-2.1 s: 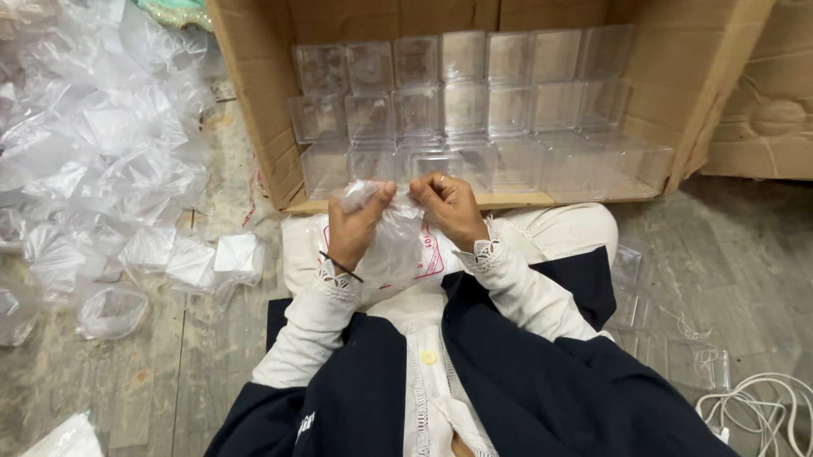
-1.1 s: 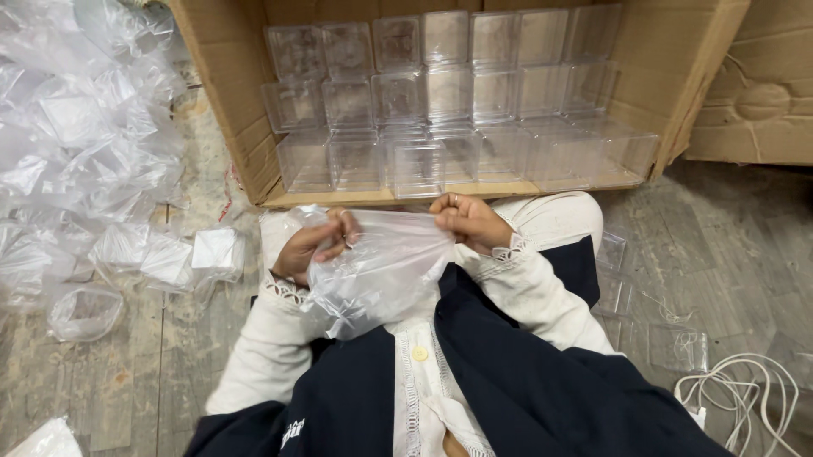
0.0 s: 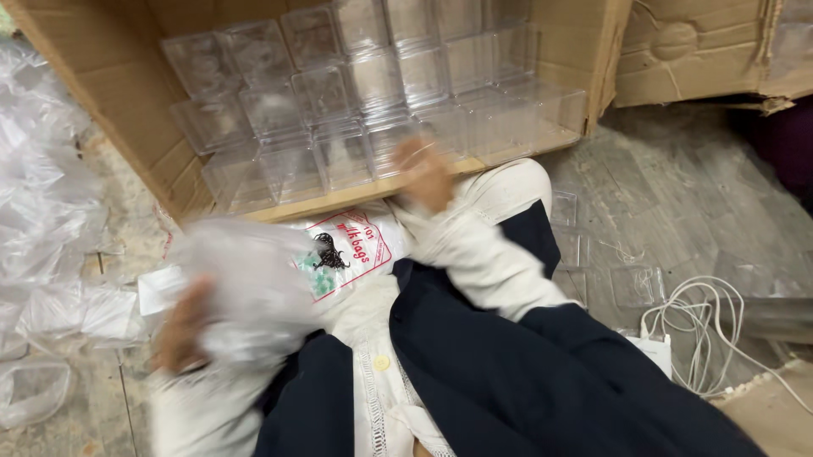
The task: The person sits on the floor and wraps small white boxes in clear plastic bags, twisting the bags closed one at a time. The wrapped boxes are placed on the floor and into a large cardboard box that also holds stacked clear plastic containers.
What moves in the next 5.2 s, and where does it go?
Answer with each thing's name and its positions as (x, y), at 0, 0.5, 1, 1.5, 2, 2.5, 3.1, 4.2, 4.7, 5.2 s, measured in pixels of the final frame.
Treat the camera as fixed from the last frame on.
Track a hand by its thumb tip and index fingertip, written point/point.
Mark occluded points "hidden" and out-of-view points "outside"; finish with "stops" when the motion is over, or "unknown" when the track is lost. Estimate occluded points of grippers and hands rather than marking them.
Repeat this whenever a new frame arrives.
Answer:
clear plastic box: (248, 273) (192, 309) (81, 345) stops
clear plastic box: (559, 117) (541, 118) (386, 156) (385, 162) (385, 162) (385, 162) (385, 162) (381, 231) (250, 247) (173, 307)
bunch of clear plastic bags: (248, 317) (228, 355) (266, 282) (341, 256) (352, 256) (368, 261) (373, 261) (381, 253) (274, 304) (192, 378)
left hand: (215, 317)/(213, 288) (188, 304)/(180, 338) (225, 225)/(241, 204) (330, 204)/(329, 203) (352, 203)/(351, 217) (361, 211)/(364, 235) (358, 208)/(369, 222) (351, 187)/(352, 201) (247, 274)/(233, 271) (196, 331)/(166, 315)
right hand: (399, 164)/(412, 147) (511, 139)/(568, 93) (410, 164)/(446, 110) (373, 197)/(369, 184) (374, 201)/(378, 201) (387, 204)/(383, 209) (393, 191)/(388, 201) (401, 187)/(400, 197) (357, 217)/(362, 219) (467, 150)/(509, 101)

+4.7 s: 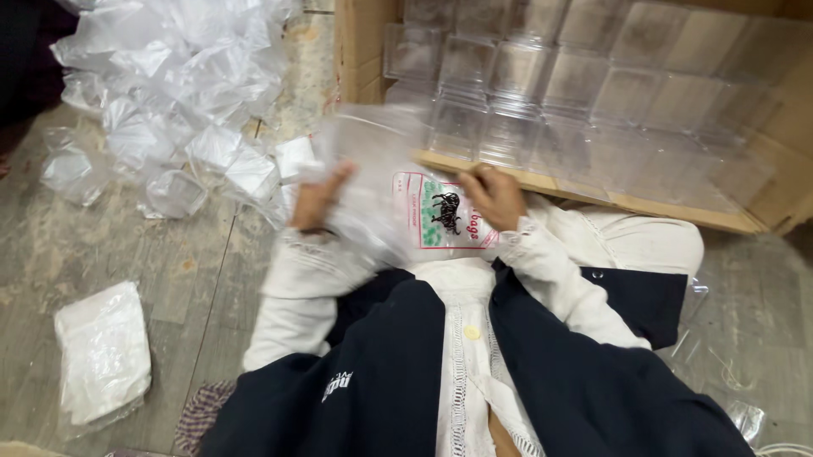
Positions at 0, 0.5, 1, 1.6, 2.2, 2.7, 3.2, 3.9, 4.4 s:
clear plastic box: (375, 159) (288, 178) (282, 172) stops
clear plastic box: hidden (619, 164) (505, 142) (514, 137) (514, 137) (514, 137) (514, 137) (485, 178) (338, 187)
bunch of clear plastic bags: (362, 216) (270, 240) (423, 191) (449, 200) (450, 210) (452, 217) (437, 229) (464, 222) (341, 240)
left hand: (357, 181)/(346, 174) (290, 208)/(278, 183) (402, 120)/(429, 106) (459, 156)/(444, 168) (461, 161)/(457, 162) (465, 160)/(458, 179) (424, 177)/(438, 183) (469, 148)/(476, 160) (321, 200)/(326, 193)
right hand: (463, 183)/(466, 187) (593, 177)/(662, 151) (466, 171)/(496, 123) (493, 170)/(505, 154) (475, 182)/(478, 157) (485, 169)/(486, 176) (516, 208)/(511, 194) (533, 157)/(533, 160) (425, 205)/(430, 209)

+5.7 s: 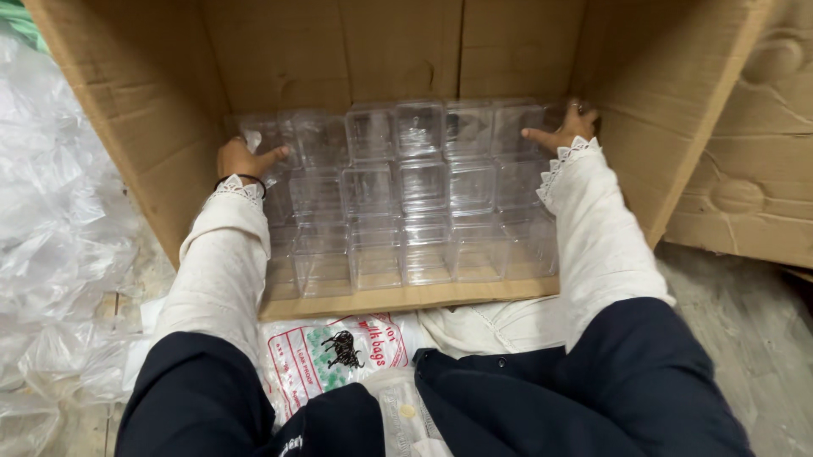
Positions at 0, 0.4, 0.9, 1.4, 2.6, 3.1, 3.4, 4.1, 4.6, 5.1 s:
bunch of clear plastic bags: (254, 146) (264, 148) (282, 150) (272, 149) (259, 298) (225, 267) (305, 104) (299, 147) (295, 177) (356, 233)
clear plastic container: (371, 133) (371, 133) (316, 138) (307, 134) (411, 295) (411, 295) (411, 295) (411, 295) (411, 295) hidden
row of clear plastic containers: hidden hidden hidden hidden (318, 128) (318, 128) (318, 128) (328, 137) (331, 134) (453, 129)
left hand: (293, 149)/(253, 142) (299, 153)/(260, 146) (311, 156)/(276, 149) (307, 146)/(270, 132) (287, 287)/(265, 274) (252, 247)/(247, 236) (318, 131)/(306, 95) (296, 132)/(281, 116) (280, 92)/(289, 97) unknown
right hand: (522, 136)/(579, 93) (394, 136)/(410, 100) (372, 157)/(407, 131) (345, 152)/(368, 107) (430, 131)/(452, 75) (482, 141)/(480, 74) (499, 293)/(500, 250) (411, 156)/(424, 122) (357, 143)/(368, 137) (494, 140)/(512, 108)

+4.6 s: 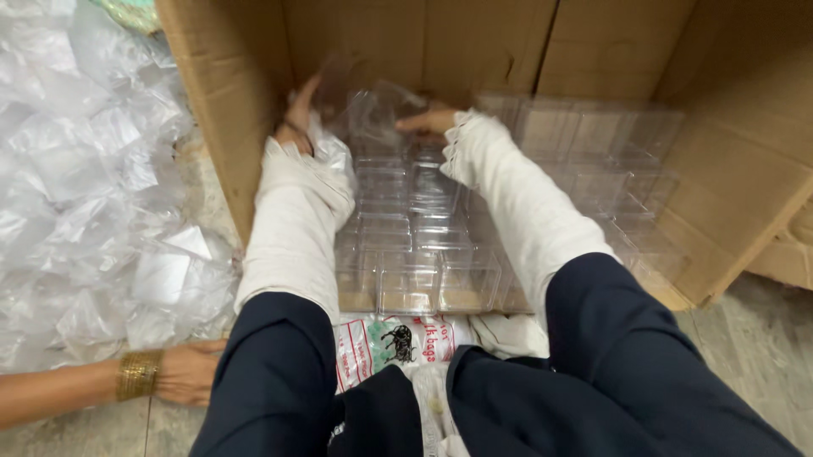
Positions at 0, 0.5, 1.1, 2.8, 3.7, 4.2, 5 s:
bunch of clear plastic bags: (330, 152) (390, 213) (488, 312) (391, 302) (361, 344) (356, 351) (360, 352)
row of clear plastic containers: (375, 114) (512, 122) (543, 256) hidden hidden hidden hidden
right hand: (395, 124)/(402, 118) (540, 133)/(559, 101) (557, 272)/(572, 232) (473, 260)/(487, 217) (383, 287)/(379, 283) (371, 291)/(372, 294) (381, 283)/(381, 298)

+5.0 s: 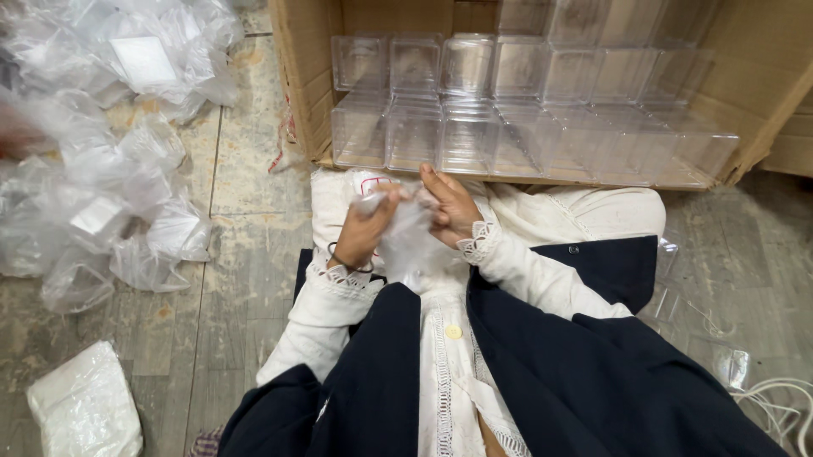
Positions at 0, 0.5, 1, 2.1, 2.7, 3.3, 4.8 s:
clear plastic box: (358, 133) (354, 138) (353, 183) (338, 249) (367, 241) (385, 208) (390, 214)
bunch of clear plastic bags: (404, 235) (351, 185) (351, 235) (343, 305) (358, 308) (359, 284) (366, 286)
left hand: (387, 198)/(395, 211) (329, 103)/(334, 113) (323, 165)/(325, 147) (370, 251)/(370, 227) (406, 266)/(410, 234) (371, 221)/(363, 174) (389, 237)/(374, 188)
right hand: (426, 172)/(425, 188) (392, 127)/(391, 120) (382, 153)/(385, 149) (360, 192)/(360, 192) (391, 269)/(352, 208) (403, 243)/(401, 174) (403, 255)/(410, 199)

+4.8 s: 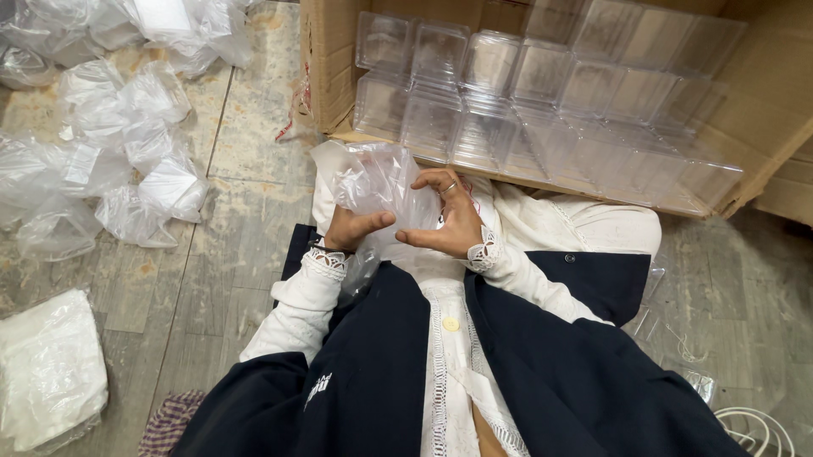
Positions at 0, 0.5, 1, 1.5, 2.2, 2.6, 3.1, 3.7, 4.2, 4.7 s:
clear plastic box: (394, 197) (398, 199) (389, 201) (285, 161) (227, 167) stops
clear plastic box: (379, 107) (379, 107) (379, 107) (379, 107) (379, 107) (379, 107) (379, 107) (379, 107) (393, 137) (373, 229)
bunch of clear plastic bags: (360, 264) (357, 269) (363, 270) (315, 258) (336, 202) (380, 210) (398, 221) (388, 205) (367, 206) (333, 271)
left hand: (389, 220)/(380, 170) (370, 187)/(398, 188) (395, 208)/(374, 157) (277, 181)/(287, 177) (286, 143)/(303, 133) (383, 158)/(378, 165) (395, 181)/(403, 184) (375, 147)/(383, 146) (368, 135)/(364, 139) (345, 217)/(353, 226)
right hand: (401, 238)/(415, 185) (408, 248)/(398, 191) (399, 222)/(400, 176) (364, 219)/(372, 156) (363, 181)/(358, 147) (422, 163)/(416, 150) (433, 175)/(432, 181) (449, 160)/(449, 149) (443, 138)/(444, 142) (373, 170)/(370, 176)

